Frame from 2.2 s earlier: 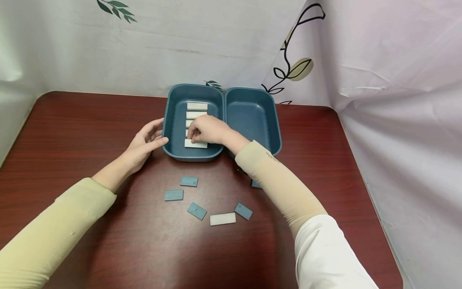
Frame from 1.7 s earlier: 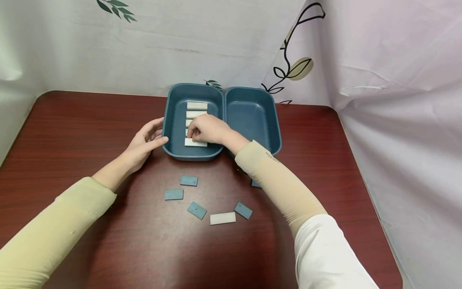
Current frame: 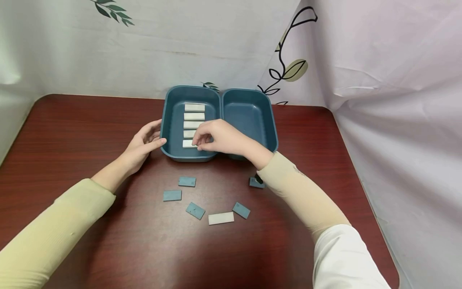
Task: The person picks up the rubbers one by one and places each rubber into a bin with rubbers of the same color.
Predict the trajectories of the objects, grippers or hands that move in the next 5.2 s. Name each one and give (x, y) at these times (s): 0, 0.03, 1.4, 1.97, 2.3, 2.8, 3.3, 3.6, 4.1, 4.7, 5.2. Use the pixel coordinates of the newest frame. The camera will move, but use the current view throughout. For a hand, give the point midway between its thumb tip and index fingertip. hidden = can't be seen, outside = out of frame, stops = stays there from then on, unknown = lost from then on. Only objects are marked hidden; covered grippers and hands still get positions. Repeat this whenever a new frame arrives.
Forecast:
white rectangular rubber: (221, 218) (221, 218) (221, 218) (220, 218) (220, 218) (219, 221) (215, 205) (207, 190) (196, 165) (192, 146) (194, 149)
right hand: (191, 147) (192, 148) (210, 210) (212, 222) (213, 223) (212, 225) (208, 208) (199, 192) (188, 166) (183, 146) (185, 148)

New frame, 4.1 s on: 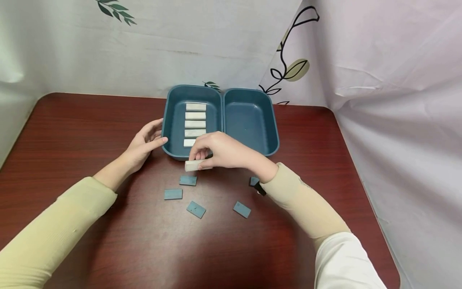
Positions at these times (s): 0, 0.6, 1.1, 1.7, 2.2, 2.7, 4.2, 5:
white rectangular rubber: (197, 165) (193, 146) (195, 148) (194, 151) stops
right hand: (189, 165) (184, 145) (186, 147) (185, 150) (185, 149) (185, 148) (228, 120) (272, 116)

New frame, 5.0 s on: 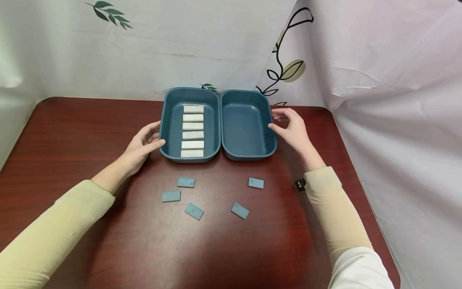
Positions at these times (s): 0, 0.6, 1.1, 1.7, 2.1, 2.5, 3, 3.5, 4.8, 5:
left hand: (159, 130) (159, 130) (158, 130) (158, 130) (153, 131) (136, 141) (145, 164) (166, 178) (180, 185) (180, 186)
right hand: (269, 117) (268, 123) (267, 128) stops

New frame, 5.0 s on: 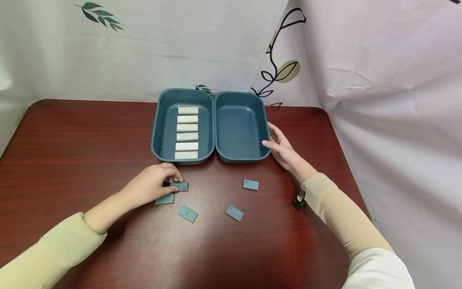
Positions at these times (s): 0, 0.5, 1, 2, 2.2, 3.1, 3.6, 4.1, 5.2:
blue rectangular rubber: (180, 186) (183, 185) (196, 159) (222, 111) (228, 107) (236, 112) stops
left hand: (174, 188) (177, 186) (191, 158) (218, 108) (224, 103) (233, 109) stops

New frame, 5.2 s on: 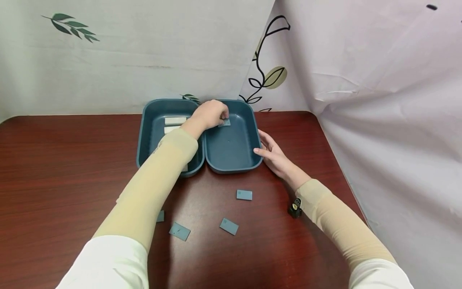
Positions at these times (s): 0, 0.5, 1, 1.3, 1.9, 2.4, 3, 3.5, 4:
left hand: (221, 120) (221, 112) (218, 112) (214, 117) (194, 132) (175, 158) (159, 192) (149, 207) (148, 216)

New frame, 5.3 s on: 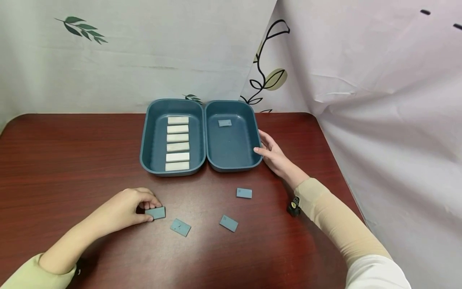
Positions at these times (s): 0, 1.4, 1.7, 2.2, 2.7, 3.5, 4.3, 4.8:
blue rectangular rubber: (155, 213) (169, 197) (178, 188) (193, 173) (205, 153) (217, 137) (227, 128) (227, 128)
left hand: (151, 218) (166, 201) (176, 191) (189, 174) (201, 153) (213, 137) (224, 126) (224, 126)

